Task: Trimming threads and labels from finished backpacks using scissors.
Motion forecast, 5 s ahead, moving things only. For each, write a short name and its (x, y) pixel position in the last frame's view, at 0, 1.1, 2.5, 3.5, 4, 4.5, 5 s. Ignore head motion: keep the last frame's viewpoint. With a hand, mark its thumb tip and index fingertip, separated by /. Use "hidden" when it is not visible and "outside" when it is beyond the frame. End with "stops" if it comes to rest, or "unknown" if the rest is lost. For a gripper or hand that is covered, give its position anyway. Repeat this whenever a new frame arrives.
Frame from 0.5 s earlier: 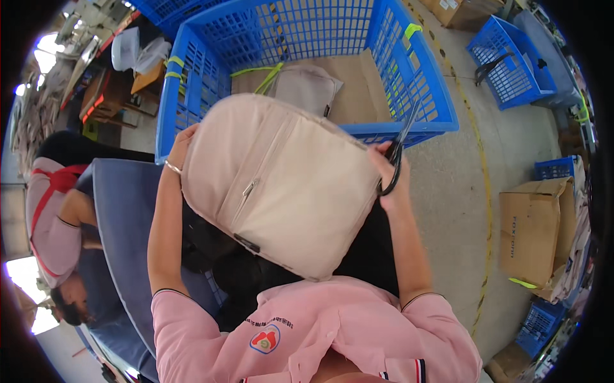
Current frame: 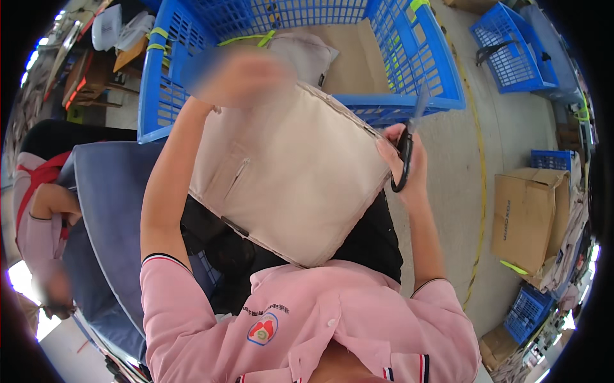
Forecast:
beige backpack: (286, 174) (285, 165) (241, 174) (292, 195) (287, 196) (286, 191) (193, 203)
black-handled scissors: (409, 134) (365, 124) (384, 201) (368, 163) (354, 159) (350, 148) (405, 139)
left hand: (272, 74)/(277, 69) (276, 69)/(276, 71) (195, 189)/(194, 186) (272, 146)/(274, 135) (271, 143)/(274, 127) (272, 137)/(275, 115) (149, 178)/(149, 172)
right hand: (378, 145)/(388, 137) (359, 149)/(387, 133) (370, 203)/(374, 204) (362, 197)/(390, 160) (350, 192)/(378, 165) (349, 176)/(373, 152) (385, 160)/(397, 145)

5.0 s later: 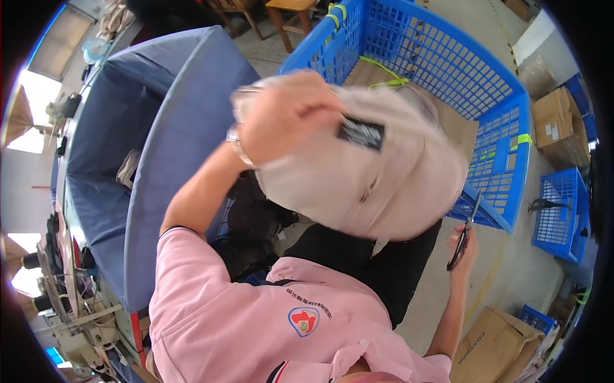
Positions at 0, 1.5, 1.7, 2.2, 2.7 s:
beige backpack: (360, 163) (209, 58) stops
beige backpack: hidden (403, 131) (393, 133) (417, 104) (492, 95)
black-handled scissors: (467, 228) (458, 270) (451, 272) (449, 257) (481, 248)
left hand: (327, 112)/(331, 108) (374, 125)/(364, 117) (363, 137)/(347, 138) (396, 91)/(389, 91) outside
right hand: (447, 233)/(458, 229) (450, 262)/(449, 266) (446, 262)/(448, 268) (442, 247)/(445, 253) (470, 235)/(477, 233)

